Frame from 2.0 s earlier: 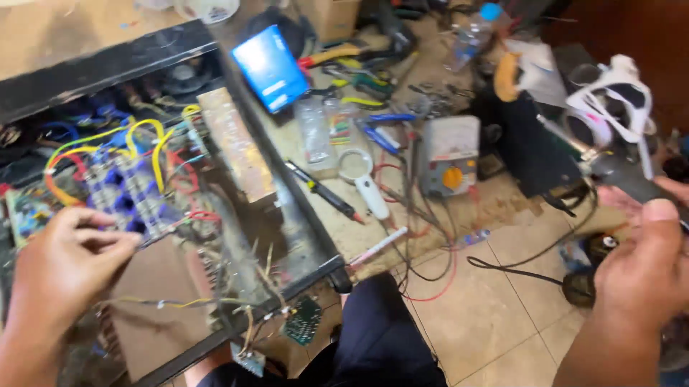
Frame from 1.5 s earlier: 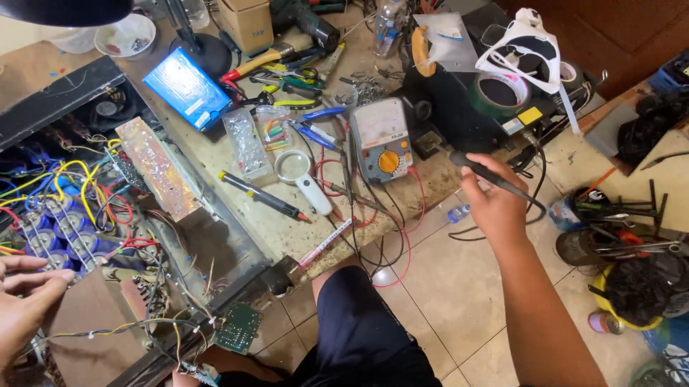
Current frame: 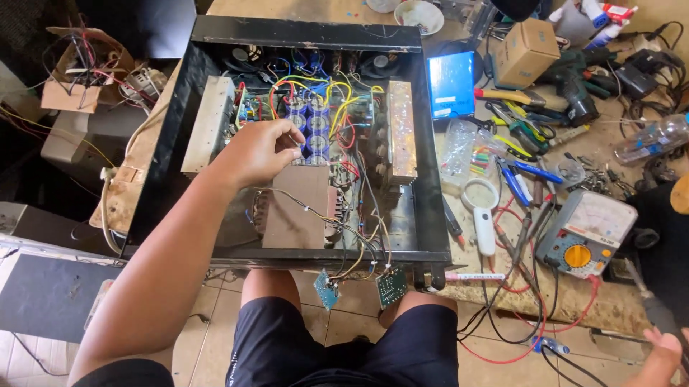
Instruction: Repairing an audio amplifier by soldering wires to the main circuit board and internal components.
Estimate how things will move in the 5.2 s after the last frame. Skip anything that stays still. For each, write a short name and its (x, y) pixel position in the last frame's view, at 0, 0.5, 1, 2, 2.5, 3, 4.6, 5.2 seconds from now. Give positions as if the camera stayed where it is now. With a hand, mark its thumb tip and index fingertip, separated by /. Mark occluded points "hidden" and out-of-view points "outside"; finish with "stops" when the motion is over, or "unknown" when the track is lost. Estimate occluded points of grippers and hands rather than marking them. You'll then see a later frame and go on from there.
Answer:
black soldering iron: (665, 320) (655, 315) (637, 304) outside outside (465, 359) (482, 211) (490, 213)
yellow and black wire bundle with white ties: (307, 209) (306, 211) (308, 202) (306, 197) (311, 227) (324, 220) (308, 208) (308, 208)
left hand: (296, 150)/(300, 144) (199, 178)/(214, 158) (209, 206)/(213, 196) (230, 163)/(233, 152) (251, 258)/(245, 257) (261, 253)/(261, 250) (233, 260)/(208, 242) (157, 303)/(153, 303)

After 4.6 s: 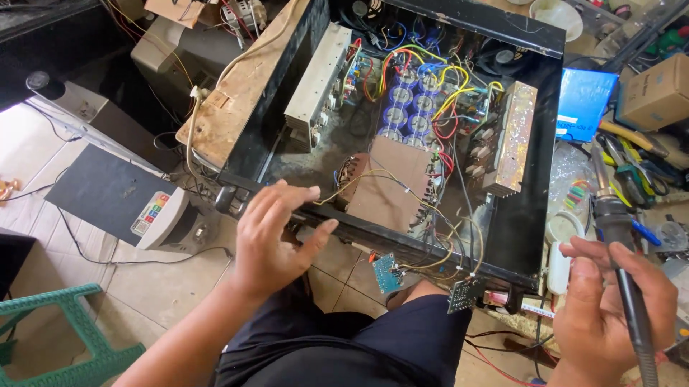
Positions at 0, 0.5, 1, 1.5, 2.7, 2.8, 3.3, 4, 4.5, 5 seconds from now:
black soldering iron: (621, 256) (628, 261) (635, 266) (550, 163) (510, 154) (509, 155) (505, 154) stops
yellow and black wire bundle with white ties: (407, 190) (407, 190) (407, 190) (407, 190) (394, 214) (395, 214) (396, 215) (396, 217) (397, 217) (399, 211)
thin silver solder wire: hidden hidden hidden hidden (349, 226) (350, 227) (366, 220) (369, 220) (370, 221) (375, 215)
left hand: (333, 220)/(317, 196) (237, 234)/(234, 233) (350, 246)/(357, 258) (234, 256)/(237, 255) (403, 134)/(411, 139) (403, 133)/(418, 126) (412, 139)/(416, 120) (413, 139)/(416, 121) (416, 138)/(416, 125) (423, 135)/(420, 116)
right hand: (588, 262)/(616, 249) (610, 275)/(598, 252) (623, 283)/(654, 256) (560, 168)/(549, 154) (506, 154)/(497, 149) (506, 156)/(497, 150) (502, 155)/(493, 148) stops

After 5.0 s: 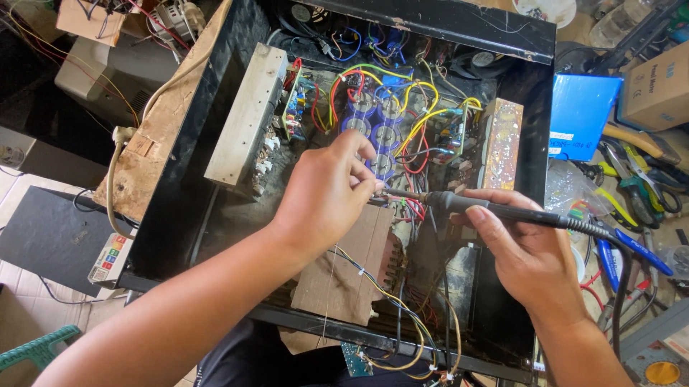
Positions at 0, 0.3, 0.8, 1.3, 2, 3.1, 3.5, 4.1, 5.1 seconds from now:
black soldering iron: (479, 206) (489, 205) (493, 198) (501, 199) (521, 198) (481, 213) (477, 211) stops
thin silver solder wire: (331, 282) (293, 312) (241, 354) stops
left hand: (378, 187)/(370, 165) (270, 348)/(256, 322) (188, 303)/(189, 282) (239, 270)/(220, 283) (384, 164)/(388, 157) (362, 183)/(350, 202) (361, 188)/(363, 205) stops
right hand: (476, 213)/(466, 196) (489, 212)/(479, 194) (503, 201)/(493, 188) (508, 201)/(498, 190) (528, 202)/(518, 185) (478, 219)/(472, 203) (473, 218)/(467, 201) stops

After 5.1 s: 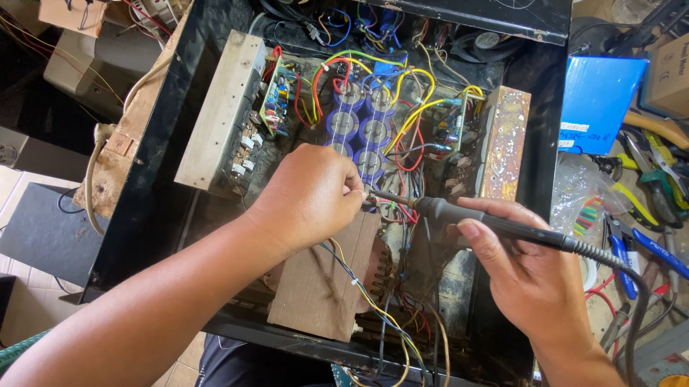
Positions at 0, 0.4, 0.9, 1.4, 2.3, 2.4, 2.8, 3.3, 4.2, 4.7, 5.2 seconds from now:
black soldering iron: (472, 219) (472, 220) (473, 219) (472, 211) (473, 211) (472, 211) (471, 212) (477, 206) (460, 241) stops
left hand: (348, 191)/(352, 207) (348, 189)/(357, 204) (354, 192)/(356, 203) (349, 190)/(351, 208) (349, 188)/(345, 211) (348, 189)/(344, 212) (345, 187)/(335, 212) stops
right hand: (467, 226)/(463, 205) (466, 228)/(461, 208) (467, 227)/(462, 208) (475, 214)/(465, 201) (479, 214)/(468, 201) (479, 214)/(467, 202) (476, 218)/(468, 202) (480, 206)/(465, 201) (446, 253)/(451, 225) (439, 257)/(438, 233) (444, 253)/(447, 229)

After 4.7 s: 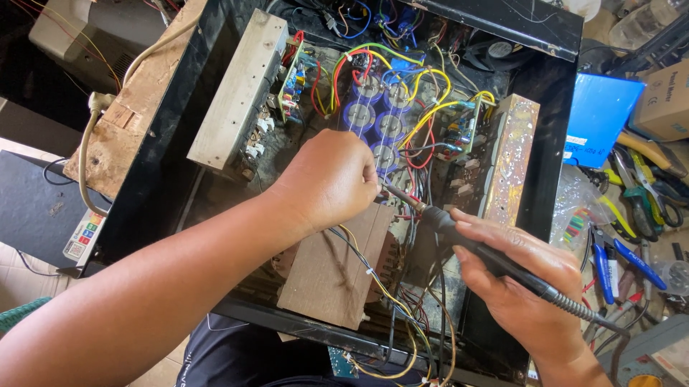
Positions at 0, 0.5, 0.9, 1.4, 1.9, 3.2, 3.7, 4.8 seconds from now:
black soldering iron: (474, 244) (475, 240) (475, 240) (534, 233) outside hidden hidden hidden
yellow and black wire bundle with white ties: (369, 271) (370, 270) (369, 270) (370, 266) (341, 244) (362, 271) (345, 223) (425, 212)
left hand: (360, 178)/(348, 201) (360, 177)/(350, 200) (360, 177)/(350, 201) (364, 173)/(352, 200) (372, 183)/(359, 180) (345, 161)/(358, 167) (296, 216)/(296, 203) (399, 195)/(386, 188)
right hand: (456, 250)/(458, 227) (461, 246)/(466, 223) (460, 245)/(464, 223) (539, 244)/(551, 219) outside outside (358, 247)/(352, 217) (467, 234)/(456, 208)

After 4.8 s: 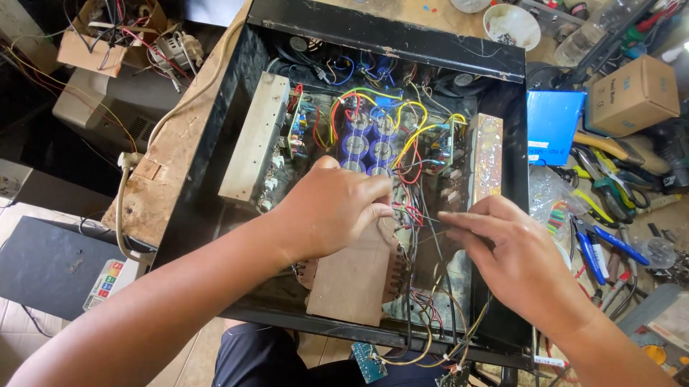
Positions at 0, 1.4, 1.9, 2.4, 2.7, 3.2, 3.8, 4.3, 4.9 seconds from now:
yellow and black wire bundle with white ties: (415, 220) (418, 212) (407, 210) (402, 190) (401, 219) (408, 220) (418, 234) (405, 207) (362, 186)
left hand: (390, 209)/(379, 204) (361, 180)/(360, 183) (363, 163)/(355, 172) (366, 162)/(354, 171) (353, 168)/(349, 173) (342, 177)/(339, 179) (354, 173)/(359, 175) (346, 164)/(346, 164) (340, 174)/(344, 180)
right hand: (452, 235)/(440, 214) (440, 221)/(437, 223) (428, 213)/(441, 221) (377, 230)/(390, 158) (398, 232)/(404, 211) (414, 214)/(408, 219) (430, 216)/(427, 210) (408, 216)/(416, 180) (363, 193)/(360, 188)

